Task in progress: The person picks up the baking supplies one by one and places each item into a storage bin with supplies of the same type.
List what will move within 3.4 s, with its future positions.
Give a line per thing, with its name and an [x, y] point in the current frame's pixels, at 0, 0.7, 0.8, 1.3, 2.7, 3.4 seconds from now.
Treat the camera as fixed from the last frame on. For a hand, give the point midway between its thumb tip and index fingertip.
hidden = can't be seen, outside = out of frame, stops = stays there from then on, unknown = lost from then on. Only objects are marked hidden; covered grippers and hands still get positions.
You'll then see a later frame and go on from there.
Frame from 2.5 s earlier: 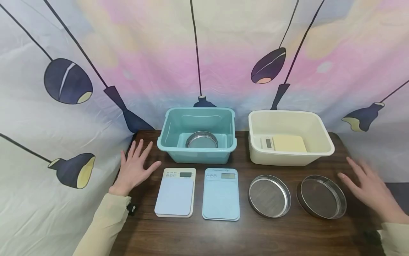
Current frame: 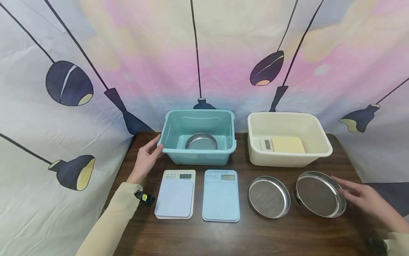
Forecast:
round metal sieve: [320, 194] [312, 186] [310, 183] [299, 166] [249, 124] hidden
right hand: [330, 185] [320, 172] [319, 168] [307, 151] [257, 109] unknown

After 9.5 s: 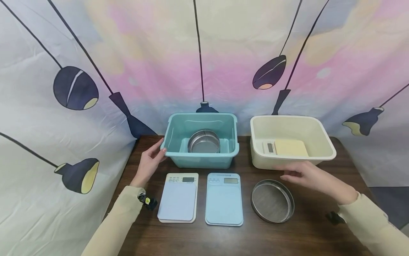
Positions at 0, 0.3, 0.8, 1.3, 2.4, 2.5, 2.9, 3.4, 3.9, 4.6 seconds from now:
round metal sieve: [272, 201] [272, 201] [272, 201] [272, 200] [271, 199] [270, 199] [270, 196] [266, 189] [260, 175] [246, 158]
right hand: [274, 175] [280, 179] [281, 188] [280, 190] [281, 187] [280, 186] [280, 182] [277, 173] [272, 159] [257, 140]

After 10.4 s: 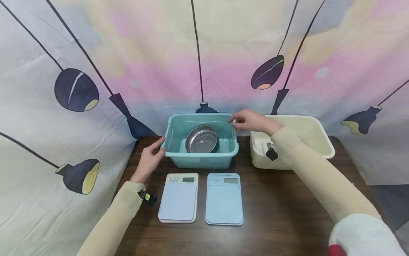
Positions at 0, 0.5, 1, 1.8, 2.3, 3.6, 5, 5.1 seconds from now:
left hand: [159, 142] [159, 142] [158, 143] [159, 142] [158, 143] [156, 150] [207, 190] [208, 191]
right hand: [226, 125] [239, 126] [260, 128] [299, 135] [325, 140] [327, 145] stops

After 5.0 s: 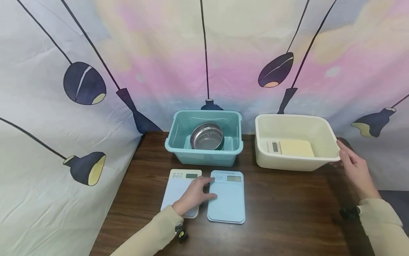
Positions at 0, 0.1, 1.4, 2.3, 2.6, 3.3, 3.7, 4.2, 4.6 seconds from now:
light blue kitchen scale: [226, 197] [226, 197] [237, 199] [241, 201] [239, 203] [243, 207] [250, 199] [265, 184] [273, 157]
left hand: [211, 187] [211, 188] [219, 184] [219, 187] [217, 187] [216, 198] [219, 194] [229, 179] [237, 156]

